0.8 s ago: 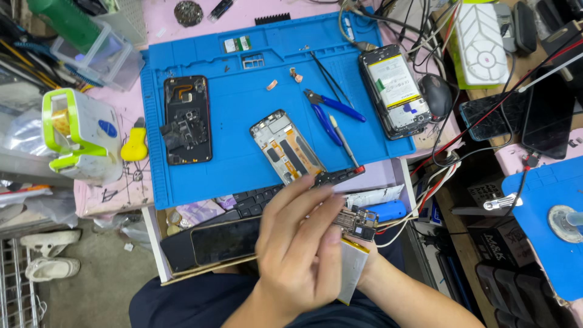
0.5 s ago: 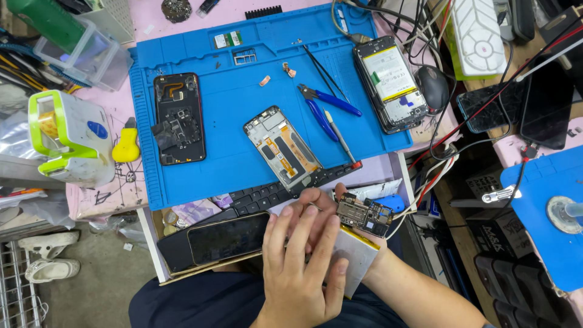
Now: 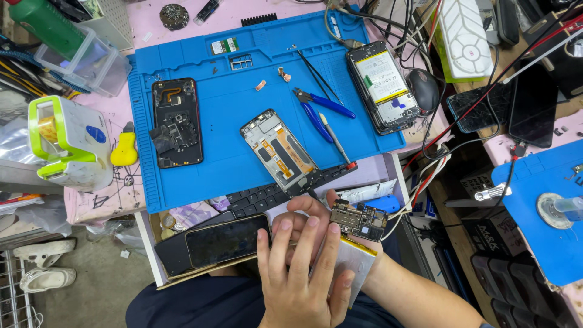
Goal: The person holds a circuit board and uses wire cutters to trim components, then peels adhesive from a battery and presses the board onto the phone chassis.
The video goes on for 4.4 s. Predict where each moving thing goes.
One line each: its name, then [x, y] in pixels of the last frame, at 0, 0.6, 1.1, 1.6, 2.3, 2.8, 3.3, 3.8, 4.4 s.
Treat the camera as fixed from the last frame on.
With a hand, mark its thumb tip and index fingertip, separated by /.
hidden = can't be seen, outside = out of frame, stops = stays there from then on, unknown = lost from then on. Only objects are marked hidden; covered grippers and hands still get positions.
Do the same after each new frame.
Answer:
phone circuit board with attached battery: [355, 232] [358, 234] [360, 236] [358, 236] [355, 236] [361, 222] [310, 215] [291, 177] [286, 140]
left hand: [346, 273]/[333, 229] [354, 276]/[341, 233] [310, 286]/[317, 254] [306, 271]/[323, 245] [342, 264]/[334, 229] [362, 274]/[344, 231] [303, 234]/[298, 206] [286, 201]/[277, 174] [274, 130]/[277, 143]
right hand: [336, 193]/[293, 206] [331, 195]/[290, 210] [333, 199]/[294, 214] [332, 198]/[292, 212] [329, 197]/[292, 211] [356, 189]/[325, 216] [336, 187]/[314, 193] [309, 188]/[305, 164] [292, 128]/[290, 119]

